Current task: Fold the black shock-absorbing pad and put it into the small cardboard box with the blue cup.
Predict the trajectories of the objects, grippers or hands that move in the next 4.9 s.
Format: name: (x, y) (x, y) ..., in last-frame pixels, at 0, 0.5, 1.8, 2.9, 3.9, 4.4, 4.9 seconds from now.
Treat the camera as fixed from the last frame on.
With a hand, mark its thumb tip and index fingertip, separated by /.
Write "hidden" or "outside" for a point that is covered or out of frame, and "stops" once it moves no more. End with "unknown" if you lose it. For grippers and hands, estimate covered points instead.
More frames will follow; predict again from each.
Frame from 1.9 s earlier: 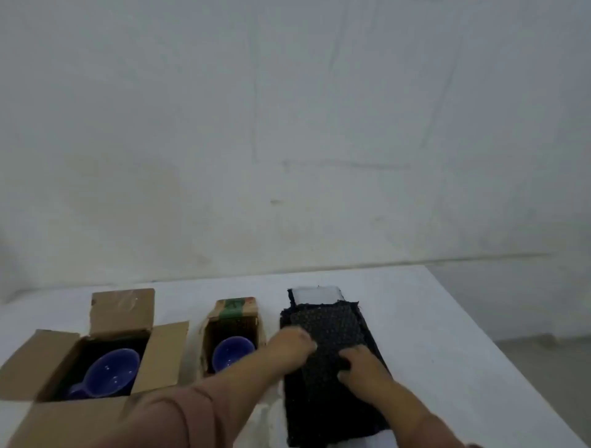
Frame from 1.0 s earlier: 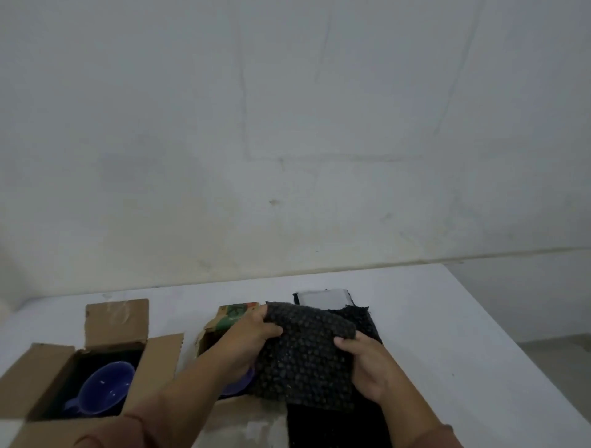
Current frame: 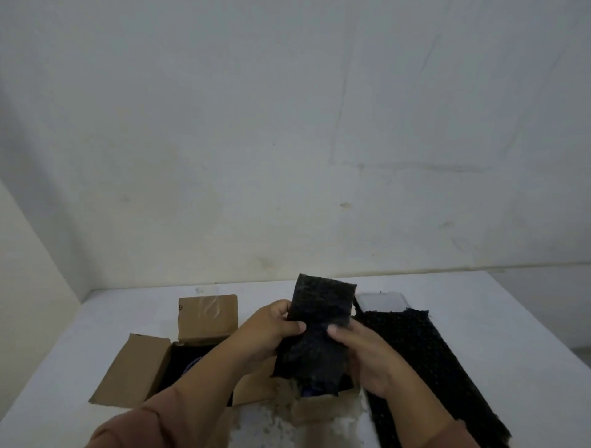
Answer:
small black bubble pad: (316, 333) (325, 357) (328, 391) (332, 391) hidden hidden hidden
large black bubble pad: (425, 369) (425, 369) (425, 369) (425, 369) (435, 373) (441, 361) (379, 317)
left hand: (304, 326)/(308, 317) (313, 352)/(314, 322) (314, 382)/(320, 384) (321, 395)/(326, 393) (390, 370)/(368, 368) (402, 323)/(393, 326) (314, 290)/(293, 260)
right hand: (323, 329)/(318, 316) (333, 347)/(323, 332) (341, 378)/(337, 387) (340, 375)/(338, 378) (423, 404)/(411, 374) (445, 357)/(441, 351) (401, 297)/(397, 275)

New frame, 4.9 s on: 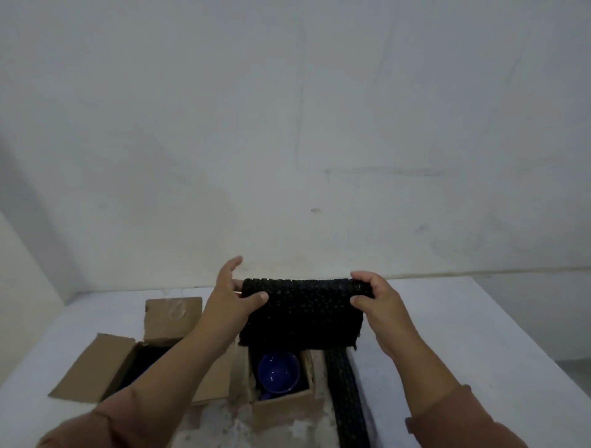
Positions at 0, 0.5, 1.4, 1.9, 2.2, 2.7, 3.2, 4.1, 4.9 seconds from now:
large black bubble pad: (303, 314) (259, 317) (257, 314) (263, 326) (271, 323) (277, 338) (275, 353) (273, 336) (285, 335)
left hand: (264, 291)/(247, 262) (266, 293)/(266, 283) (236, 316)/(247, 302) (232, 307)/(244, 319) (250, 331)/(246, 319) (263, 345)/(263, 335) (263, 341)/(266, 326) (252, 353)/(257, 349) (268, 356)/(274, 342)
right hand: (352, 299)/(347, 277) (293, 267)/(284, 261) (288, 296)/(278, 285) (306, 311)/(286, 313) (292, 323)/(284, 301) (292, 327)/(284, 315) (285, 333)/(281, 327) (300, 388)/(296, 371) (316, 325)/(308, 323)

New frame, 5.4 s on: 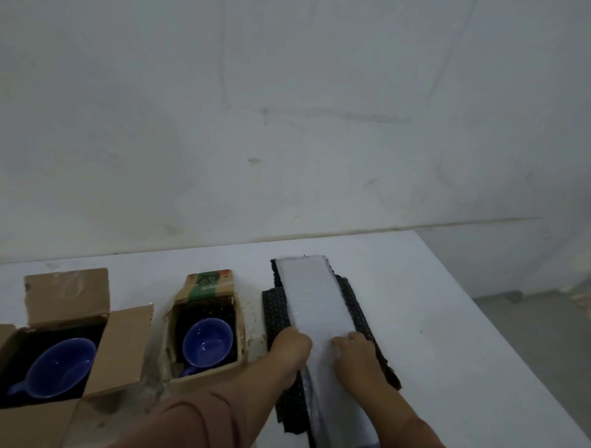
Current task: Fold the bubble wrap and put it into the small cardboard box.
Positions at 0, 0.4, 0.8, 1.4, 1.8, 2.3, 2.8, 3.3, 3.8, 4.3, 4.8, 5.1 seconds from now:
clear bubble wrap sheet: (321, 337) (338, 332) (313, 335) (300, 332) (323, 337) (315, 337) (244, 260) (198, 298) (175, 346) (186, 335) (187, 342) (193, 343)
left hand: (307, 345)/(311, 342) (322, 328)/(313, 334) (284, 284)/(273, 273) (286, 324)/(277, 328) (300, 325)/(290, 327) (271, 268)/(259, 240) (249, 262)/(250, 232) (214, 269)/(216, 256) (187, 308)/(208, 287) (186, 332)/(194, 288) (187, 348)/(194, 319) (189, 349)/(199, 310)
right hand: (339, 349)/(330, 338) (335, 352)/(330, 340) (329, 300)/(337, 285) (343, 310)/(334, 295) (361, 334)/(355, 341) (346, 269)/(334, 272) (293, 239)/(300, 238) (263, 272)/(250, 260) (239, 300)/(233, 300) (234, 315)/(219, 306) (229, 335)/(221, 309) (235, 342)/(214, 307)

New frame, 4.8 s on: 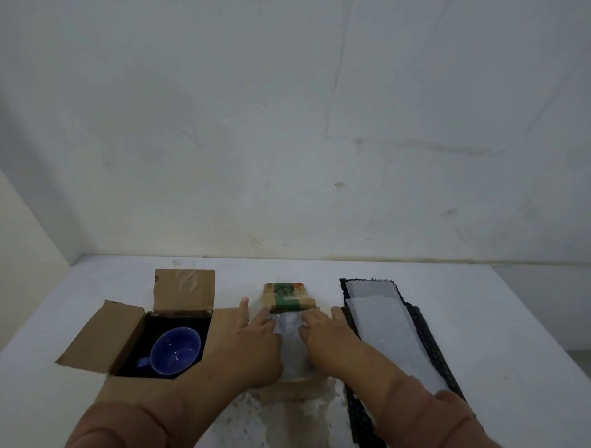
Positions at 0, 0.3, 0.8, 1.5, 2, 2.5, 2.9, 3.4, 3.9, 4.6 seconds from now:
clear bubble wrap sheet: (292, 346) (294, 349) (308, 349) (298, 351) (298, 351) (298, 351) (298, 351) hidden hidden hidden
clear bubble wrap sheet: (392, 342) (392, 342) (392, 342) (432, 350) (395, 282) (337, 262) (325, 316) (307, 340) (294, 347) (293, 344)
left hand: (277, 352)/(280, 326) (277, 353)/(285, 318) (284, 347)/(294, 321) (384, 338)/(372, 308) (347, 261)/(346, 257) (313, 264)/(317, 256) (280, 263)/(308, 286) (289, 310)/(287, 291) (269, 335)/(282, 307) (282, 338)/(285, 315)
right hand: (313, 346)/(304, 321) (318, 354)/(297, 318) (350, 333)/(345, 312) (422, 304)/(422, 293) (387, 256)/(383, 236) (343, 257)/(345, 238) (351, 287)/(335, 285) (322, 327)/(312, 320) (305, 349)/(297, 332) (311, 354)/(295, 318)

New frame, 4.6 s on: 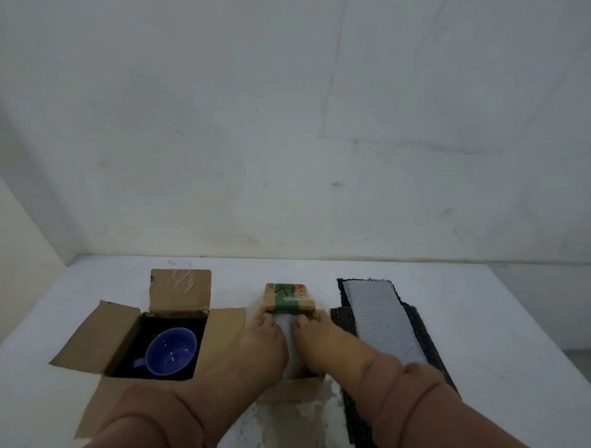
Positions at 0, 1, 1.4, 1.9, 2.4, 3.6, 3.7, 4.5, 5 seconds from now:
clear bubble wrap sheet: (385, 328) (422, 375) (428, 370) (432, 368) (423, 311) (313, 311) (312, 322) (291, 341) (291, 346)
left hand: (278, 338)/(281, 315) (379, 383)/(384, 377) (389, 369)/(392, 369) (392, 353)/(391, 346) (360, 283)/(359, 263) (287, 308)/(296, 297) (282, 311)/(295, 304) (263, 356)/(271, 331) (270, 353)/(281, 315)
right hand: (308, 354)/(292, 317) (403, 381)/(398, 363) (399, 381)/(395, 361) (410, 367)/(404, 362) (405, 291)/(406, 263) (354, 303)/(326, 297) (344, 308)/(326, 304) (307, 344)/(296, 317) (313, 363)/(292, 317)

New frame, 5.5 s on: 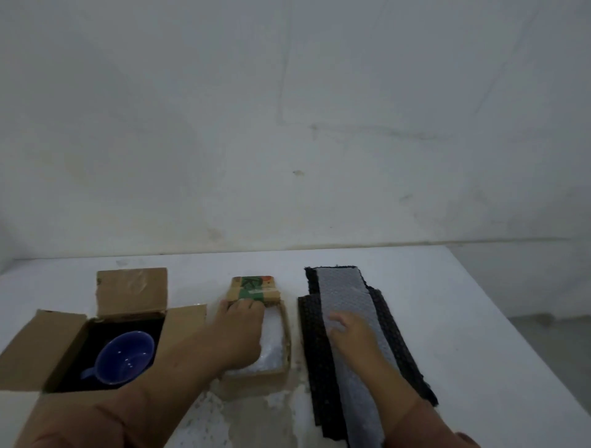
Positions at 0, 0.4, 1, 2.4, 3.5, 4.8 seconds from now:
clear bubble wrap sheet: (268, 342) (247, 344) (247, 344) (247, 344) hidden hidden
clear bubble wrap sheet: (351, 351) (402, 361) (514, 322) hidden (218, 349) (223, 334)
left hand: (252, 331)/(262, 316) (352, 367)/(351, 366) (346, 291)/(331, 259) (249, 330)/(274, 306) (238, 353)/(242, 311) (241, 357)/(256, 303)
right hand: (329, 330)/(327, 321) (373, 355)/(380, 342) (396, 297)/(384, 277) (319, 326)/(297, 325) (268, 363)/(266, 308) (274, 351)/(255, 305)

